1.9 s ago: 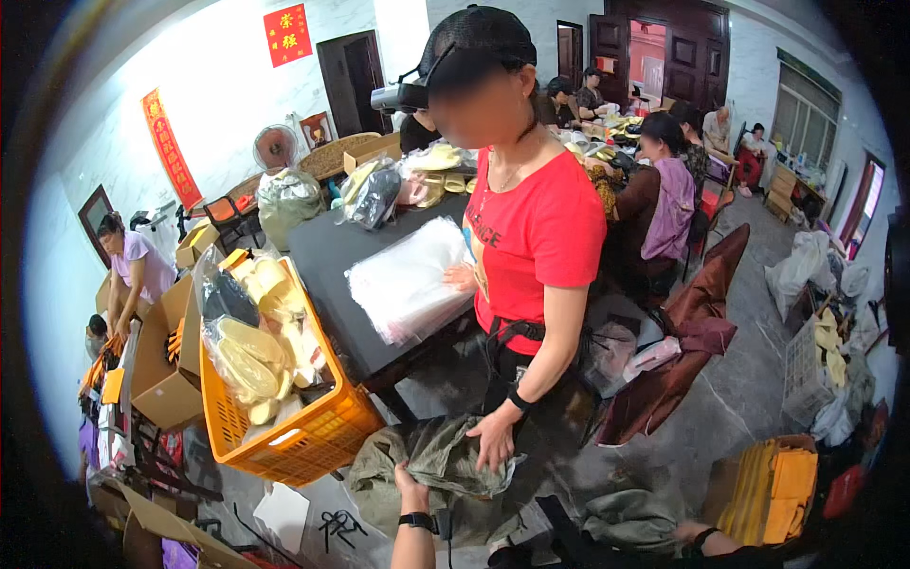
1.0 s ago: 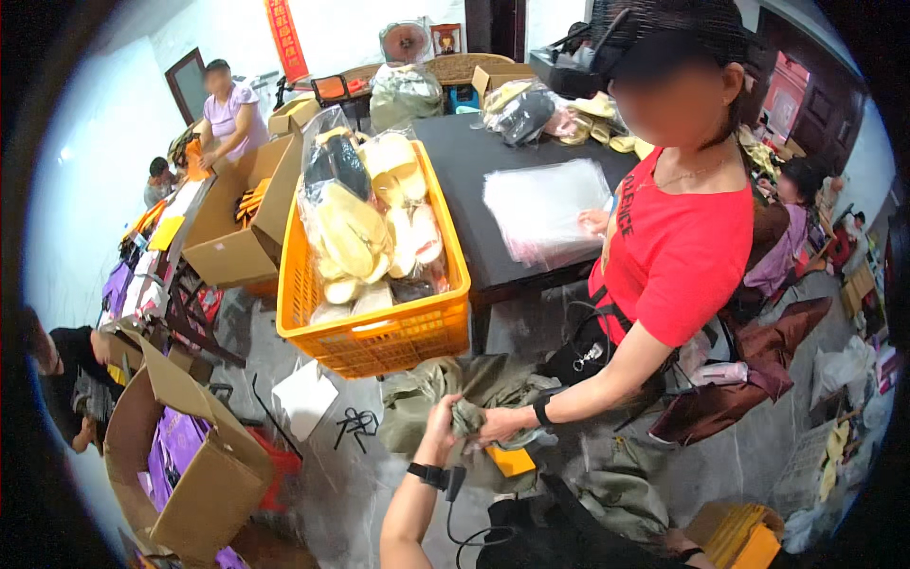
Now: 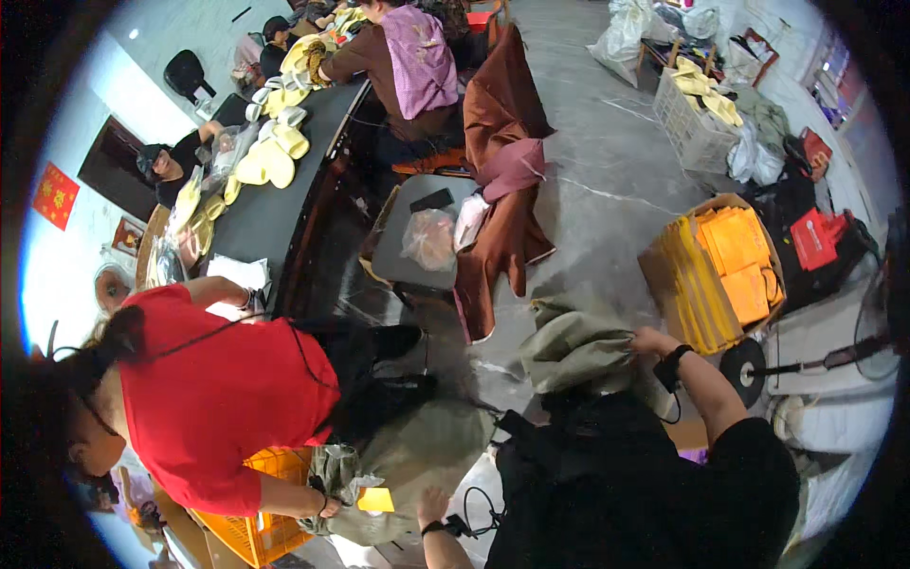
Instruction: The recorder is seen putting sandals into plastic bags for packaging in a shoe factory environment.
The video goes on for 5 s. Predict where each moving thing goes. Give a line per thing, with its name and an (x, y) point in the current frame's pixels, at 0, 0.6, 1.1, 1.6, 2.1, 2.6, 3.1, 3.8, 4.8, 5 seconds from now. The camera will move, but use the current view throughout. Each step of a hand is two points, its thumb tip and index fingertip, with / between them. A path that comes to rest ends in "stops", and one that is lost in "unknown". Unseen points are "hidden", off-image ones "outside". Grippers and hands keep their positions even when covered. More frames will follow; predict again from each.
green woven sack: (576, 349) (619, 207) (639, 122) (606, 70) (583, 12) outside (554, 0) outside outside outside
left hand: (446, 489)/(443, 486) (579, 248)/(579, 244) (611, 133)/(606, 138) (559, 35)/(568, 41) outside outside (510, 8)/(507, 9) outside outside outside
right hand: (629, 342)/(631, 342) (649, 184)/(643, 189) (697, 127)/(689, 131) (659, 78)/(657, 78) (595, 19)/(600, 12) outside outside outside outside outside

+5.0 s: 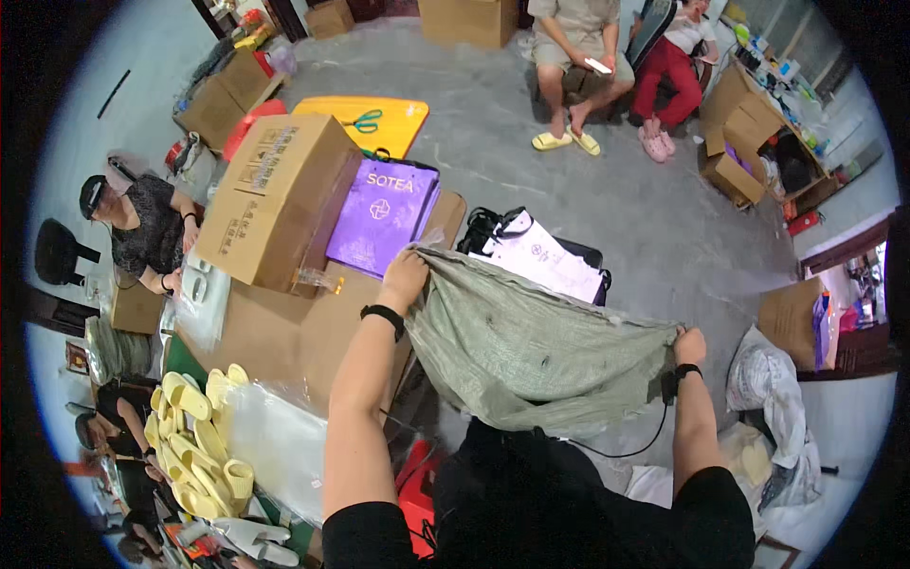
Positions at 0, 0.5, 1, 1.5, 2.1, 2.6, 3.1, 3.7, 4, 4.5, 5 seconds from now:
green woven sack: (533, 344) (511, 363) (513, 370) (522, 351) (524, 351) (519, 361) (514, 371) (506, 380) (507, 366) (506, 353) (501, 348)
left hand: (421, 272)/(428, 262) (420, 280)/(417, 284) (417, 308)/(425, 310) (461, 391)/(477, 388) (450, 417)/(445, 418) (450, 430)/(441, 423) (424, 441)/(424, 431) (432, 464)/(413, 454) (420, 441)/(412, 442) (495, 457)/(508, 431) (470, 460)/(467, 452)
right hand: (679, 327)/(687, 336) (639, 355)/(639, 360) (610, 392)/(609, 389) (580, 444)/(579, 439) (464, 355)/(474, 321) (454, 349)/(463, 319) (517, 464)/(540, 446) (548, 490)/(558, 481) (570, 446)/(565, 427) (628, 324)/(637, 310) (590, 400)/(602, 368)

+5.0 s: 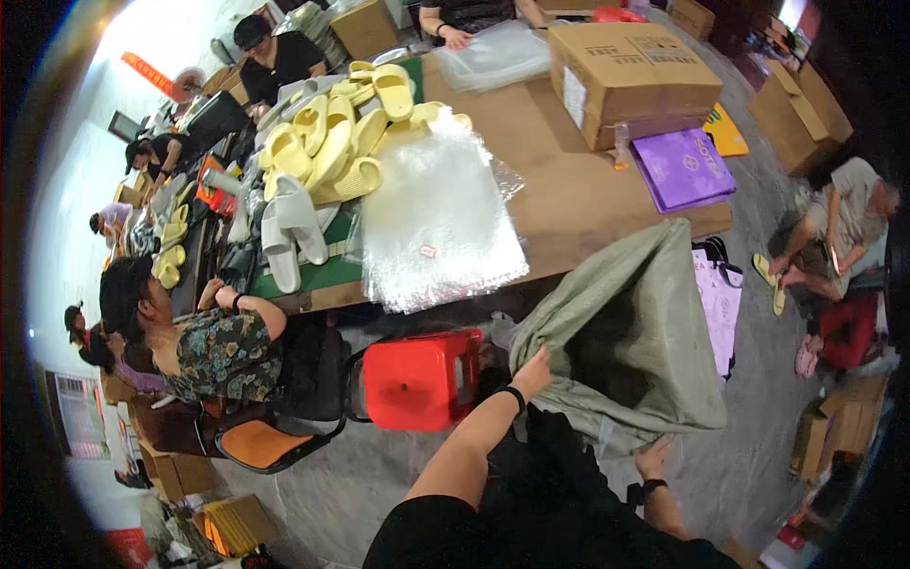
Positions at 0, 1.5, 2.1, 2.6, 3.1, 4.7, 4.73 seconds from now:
green woven sack: (626, 341) (629, 258) stops
stack of clear plastic bags: (438, 220) (438, 220) (439, 226) (440, 219) (437, 233) (473, 208) (473, 209)
red plastic stool: (419, 380) (411, 380) (378, 397) stops
left hand: (533, 382)/(536, 374) (465, 386)/(466, 378) (414, 348)/(417, 355) (400, 258)/(371, 251) (411, 257)/(393, 266) (437, 242)/(438, 237) (437, 243)/(439, 239)
right hand: (640, 441)/(670, 430) (545, 356)/(546, 351) (507, 229)/(526, 205) (485, 207)/(510, 180) (480, 221)/(488, 204) (513, 205)/(517, 213) (512, 204)/(517, 213)

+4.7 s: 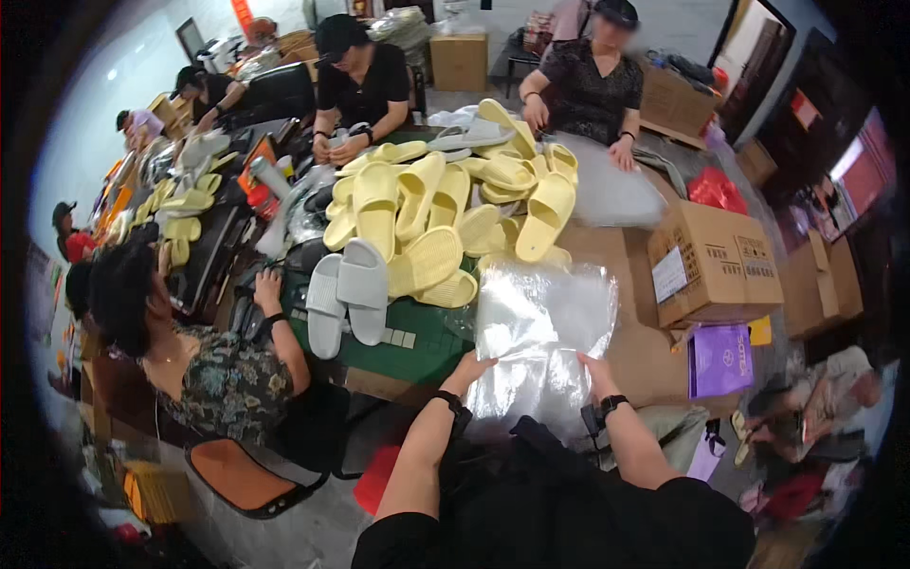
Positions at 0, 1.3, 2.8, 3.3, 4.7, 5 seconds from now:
left hand: (496, 361)/(495, 353) (448, 474)/(441, 458) (414, 467)/(408, 458) (413, 468)/(420, 463) (274, 296)/(276, 277) (375, 369)/(378, 350)
right hand: (579, 353)/(577, 357) (530, 468)/(534, 463) (518, 489)/(517, 486) (460, 464)/(459, 464) (486, 421)/(478, 421) (483, 453)/(475, 453)

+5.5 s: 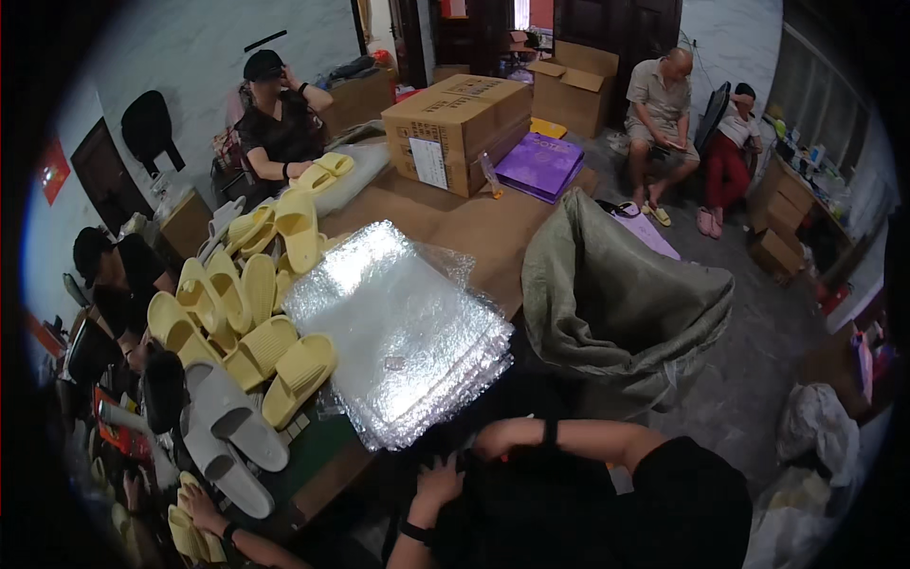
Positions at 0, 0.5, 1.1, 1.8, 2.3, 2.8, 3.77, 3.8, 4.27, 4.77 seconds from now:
strip of clear tape with orange tab: (491, 174) (491, 174) (491, 174) (496, 175) (443, 193) (323, 389) (343, 406) (344, 401) (355, 375) (414, 261)
left hand: (466, 473)/(455, 452) (422, 387)/(404, 363) (419, 387)/(400, 365) (435, 411)/(421, 388) (429, 407)/(415, 382) (369, 386)/(358, 372) (382, 427)/(373, 416) (384, 425)/(375, 414) (396, 412)/(386, 401) (409, 387)/(381, 365)
right hand: (481, 457)/(481, 454) (417, 369)/(410, 341) (420, 349)/(418, 329) (494, 195)/(508, 186) (451, 211)/(460, 210) (374, 381)/(371, 362) (402, 422)/(404, 419) (404, 419)/(406, 417) (404, 408)/(407, 407) (418, 290)/(414, 291)

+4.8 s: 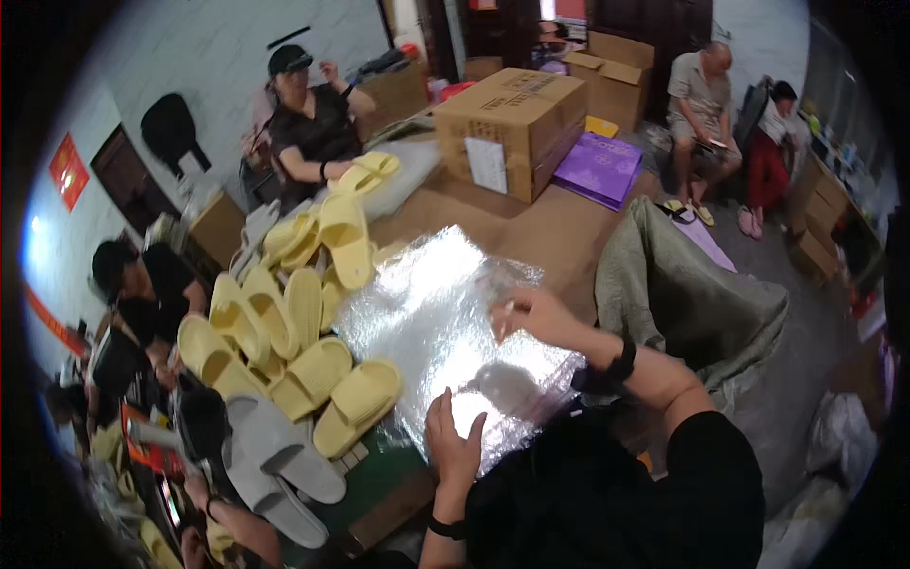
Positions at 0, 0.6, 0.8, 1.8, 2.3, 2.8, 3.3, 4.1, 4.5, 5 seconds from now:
strip of clear tape with orange tab: (498, 289) (556, 193) (555, 197) (545, 219) (545, 219) (558, 202) (572, 135) (577, 128) (578, 124) hidden
pair of grey sandals: (280, 462) (280, 462) (280, 462) (279, 460) (370, 430) (450, 372) stops
left hand: (480, 416)/(450, 393) (474, 428)/(459, 411) (481, 412)/(466, 396) (305, 446)/(293, 447) (384, 458)/(363, 436) (479, 386)/(448, 366) (480, 395)/(450, 375) (486, 395)/(459, 379) stops
right hand: (496, 317)/(490, 316) (558, 182)/(566, 175) (569, 165)/(571, 159) (474, 413)/(452, 389) (468, 411)/(449, 386) (549, 230)/(550, 228) (564, 152)/(565, 153) (565, 148)/(566, 143) (565, 145)/(567, 139) (566, 138)/(580, 137)

